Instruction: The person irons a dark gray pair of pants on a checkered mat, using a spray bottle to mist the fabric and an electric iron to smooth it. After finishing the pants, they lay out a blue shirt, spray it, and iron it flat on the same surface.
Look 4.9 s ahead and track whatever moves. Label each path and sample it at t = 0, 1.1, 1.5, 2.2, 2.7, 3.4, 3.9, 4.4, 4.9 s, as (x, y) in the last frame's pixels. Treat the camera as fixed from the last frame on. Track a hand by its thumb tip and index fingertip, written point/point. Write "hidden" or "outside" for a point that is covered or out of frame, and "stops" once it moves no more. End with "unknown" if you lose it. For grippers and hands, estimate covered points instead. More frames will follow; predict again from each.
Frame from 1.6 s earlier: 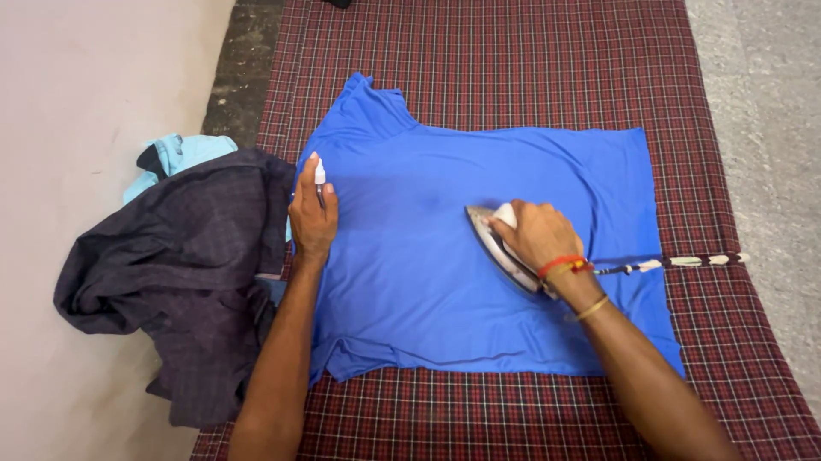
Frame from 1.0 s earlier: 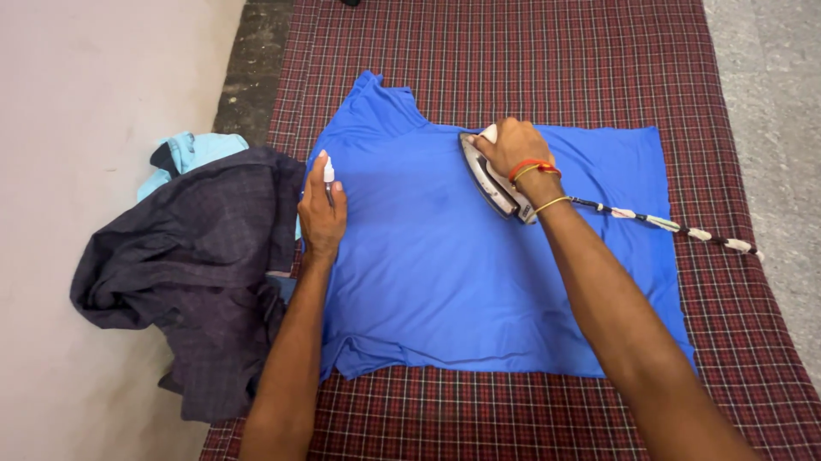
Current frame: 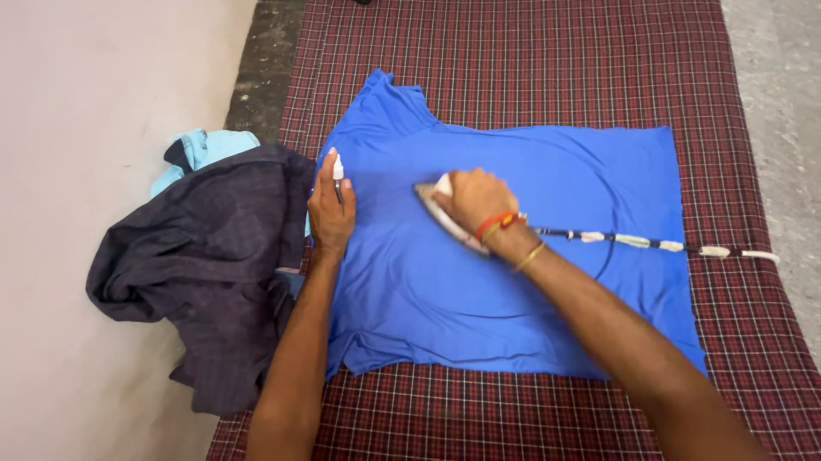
electric iron: (457, 215) (597, 260) (527, 237) (481, 172) (511, 244) (594, 218) (585, 167) (575, 208) (549, 255)
right hand: (430, 194)/(458, 189) (580, 238)/(596, 234) (505, 215)/(528, 208) (456, 142)/(486, 139) (494, 225)/(515, 219) (581, 177)/(613, 183) (572, 124)/(600, 131) (558, 174)/(587, 174) (531, 227)/(559, 227)

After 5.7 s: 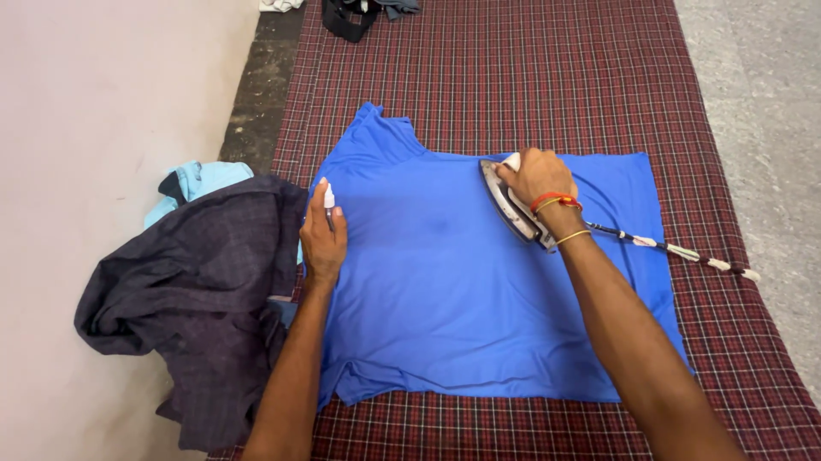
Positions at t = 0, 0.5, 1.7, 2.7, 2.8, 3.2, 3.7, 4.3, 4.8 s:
electric iron: (516, 201) (516, 231) (507, 209) (552, 261) (554, 244) (557, 193) (538, 246) (523, 241) (521, 227)
right hand: (495, 167)/(524, 166) (494, 203)/(519, 198) (485, 176)/(511, 173) (538, 229)/(568, 230) (540, 209)/(571, 211) (538, 154)/(568, 159) (519, 221)/(539, 219) (505, 213)/(533, 212) (500, 196)/(525, 194)

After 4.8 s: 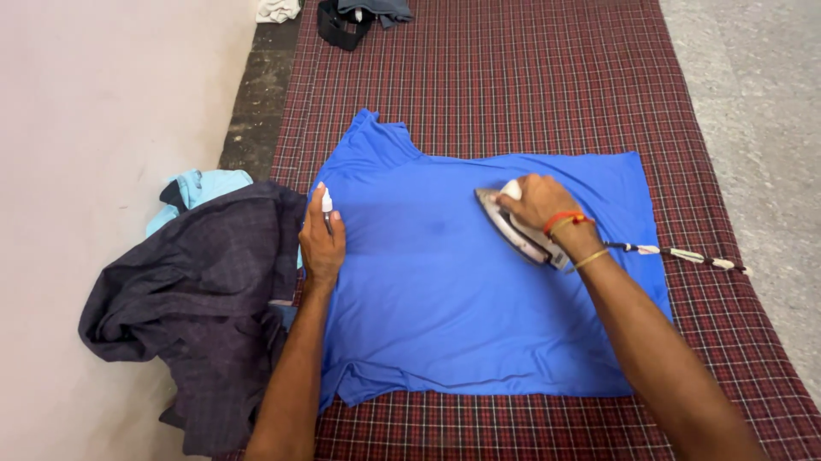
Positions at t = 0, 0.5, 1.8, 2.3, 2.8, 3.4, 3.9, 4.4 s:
electric iron: (517, 227) (551, 278) (520, 273) (508, 208) (508, 225) (562, 255) (577, 205) (558, 251)
right hand: (496, 196)/(520, 194) (536, 245)/(564, 245) (504, 249)/(527, 245) (485, 173)/(516, 174) (489, 192)/(514, 190) (549, 221)/(580, 224) (561, 165)/(594, 173) (544, 221)/(569, 223)

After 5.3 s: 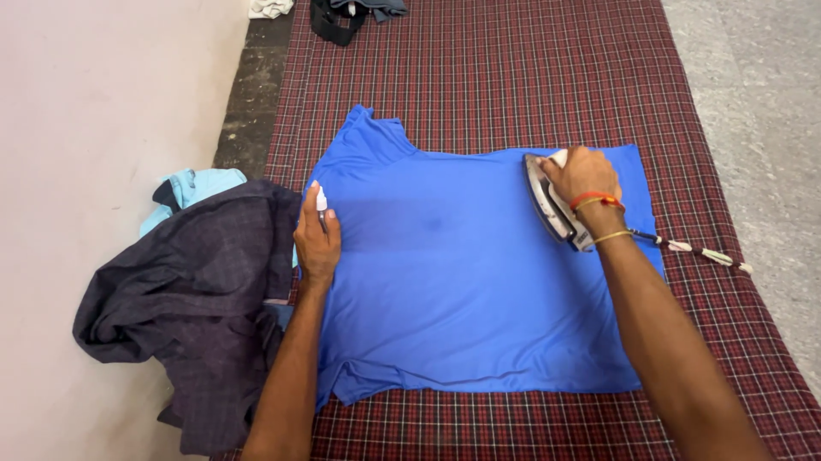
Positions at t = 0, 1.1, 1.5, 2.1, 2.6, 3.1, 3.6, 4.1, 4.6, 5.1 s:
electric iron: (557, 201) (530, 236) (528, 206) (520, 281) (517, 215) (507, 230) (505, 277) (507, 200) (473, 267) (431, 299)
right hand: (541, 162)/(569, 166) (511, 204)/(541, 205) (508, 170)/(539, 172) (506, 258)/(531, 257) (496, 180)/(526, 180) (487, 200)/(511, 198) (488, 250)/(518, 250) (485, 163)/(516, 165) (451, 255)/(469, 249) (404, 295)/(429, 287)

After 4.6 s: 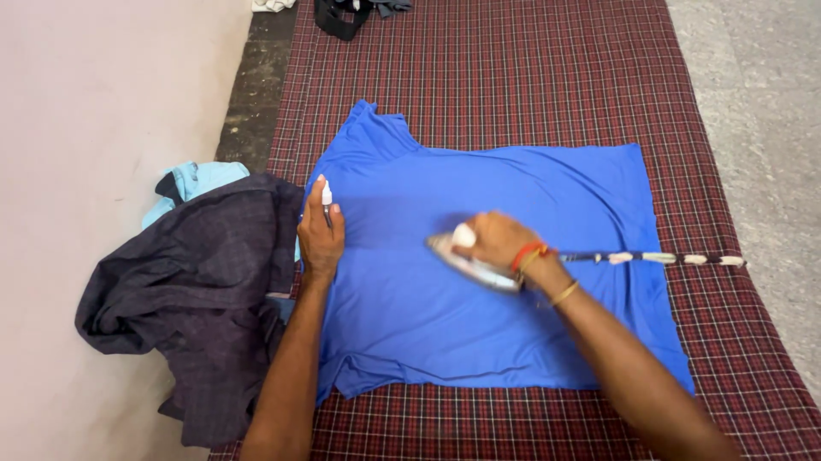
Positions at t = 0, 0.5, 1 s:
electric iron: (473, 261) (432, 293) (511, 219)
right hand: (451, 249)/(470, 243) (404, 290)/(429, 282) (494, 188)/(522, 185)

